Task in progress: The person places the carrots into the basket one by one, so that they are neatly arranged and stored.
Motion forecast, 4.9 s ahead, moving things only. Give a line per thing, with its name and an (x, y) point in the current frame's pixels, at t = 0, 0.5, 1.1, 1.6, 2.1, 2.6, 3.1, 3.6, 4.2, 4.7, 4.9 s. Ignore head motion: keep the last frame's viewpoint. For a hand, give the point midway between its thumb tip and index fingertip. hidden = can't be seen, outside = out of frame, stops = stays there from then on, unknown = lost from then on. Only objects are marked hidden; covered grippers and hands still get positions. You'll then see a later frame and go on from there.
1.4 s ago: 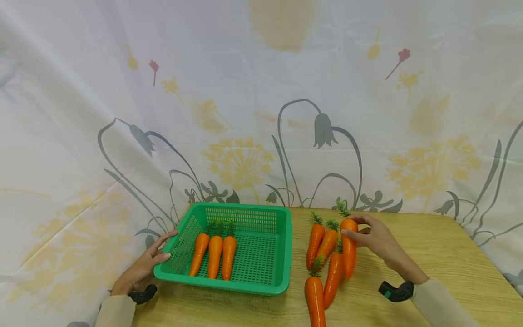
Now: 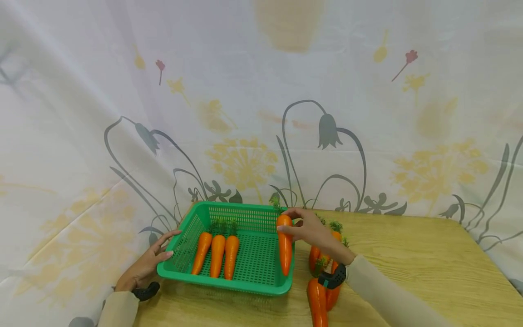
orange toy carrot: (284, 243) (261, 248) (244, 251) (243, 254) stops
right hand: (283, 222) (259, 226) (244, 233) (243, 238) (245, 242) (251, 230) (271, 229) (307, 237) (336, 248) (336, 257) (336, 257)

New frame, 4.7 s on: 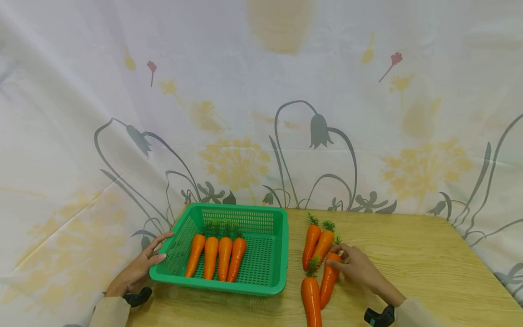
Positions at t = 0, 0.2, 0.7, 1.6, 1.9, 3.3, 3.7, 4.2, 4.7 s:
orange toy carrot: (330, 278) (330, 278) (337, 279) (346, 279) (344, 264) (292, 241) (273, 242) (254, 247) (248, 253)
right hand: (330, 256) (329, 256) (336, 258) (341, 254) (341, 240) (293, 219) (273, 220) (254, 226) (248, 235)

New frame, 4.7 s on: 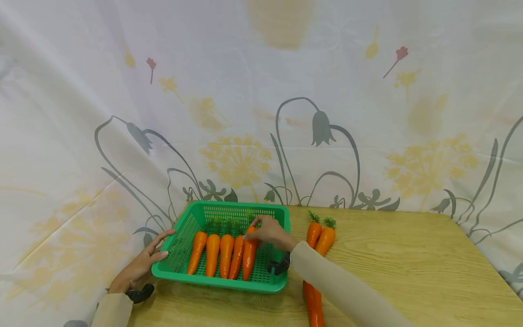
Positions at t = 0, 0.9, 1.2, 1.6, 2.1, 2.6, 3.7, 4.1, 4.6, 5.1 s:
orange toy carrot: (314, 303) (314, 303) (314, 303) (314, 303) (314, 303) (314, 303) (314, 301) (319, 301) (320, 284) (306, 265)
right hand: (250, 233) (252, 234) (255, 230) (270, 232) (295, 240) (315, 260) (307, 283) (311, 280) (315, 256) (303, 238)

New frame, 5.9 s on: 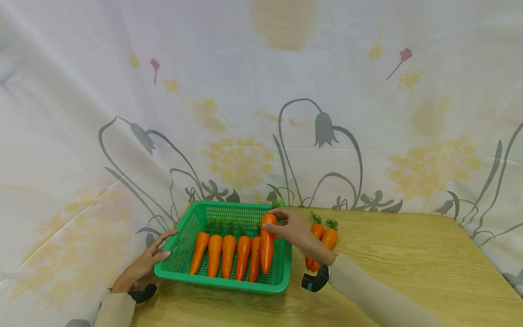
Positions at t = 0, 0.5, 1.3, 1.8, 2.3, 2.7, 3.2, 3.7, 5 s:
orange toy carrot: (267, 243) (239, 243) (209, 246) (201, 248) (193, 248) stops
right hand: (268, 219) (239, 223) (212, 228) (206, 230) (203, 230) (215, 218) (251, 210) (289, 211) (335, 235)

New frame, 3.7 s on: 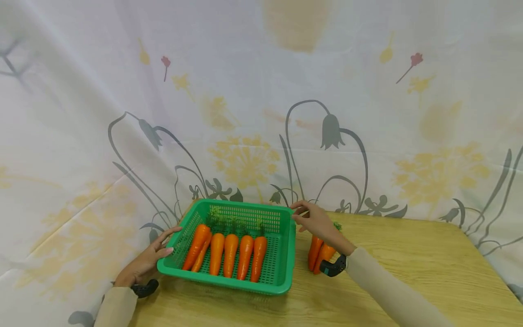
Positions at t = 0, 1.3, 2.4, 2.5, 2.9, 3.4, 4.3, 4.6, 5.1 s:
orange toy carrot: (326, 253) (326, 253) (336, 255) (337, 256) (346, 259) (349, 251) (333, 233) (323, 232) (299, 232)
right hand: (293, 212) (339, 238) (337, 240) (337, 241) (344, 241) (347, 230) (332, 213) (321, 212) (297, 213)

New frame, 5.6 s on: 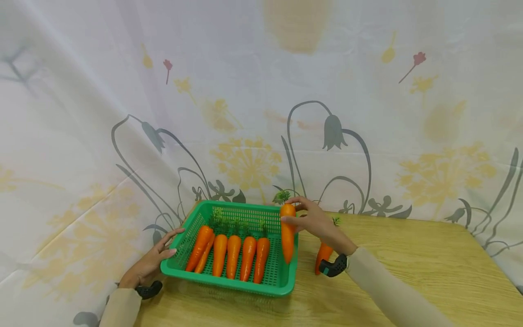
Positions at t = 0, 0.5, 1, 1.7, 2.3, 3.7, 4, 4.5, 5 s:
orange toy carrot: (288, 233) (257, 239) (230, 247) (212, 249) stops
right hand: (286, 212) (258, 218) (233, 227) (215, 234) (222, 228) (308, 211) (324, 216) (332, 227) (328, 231)

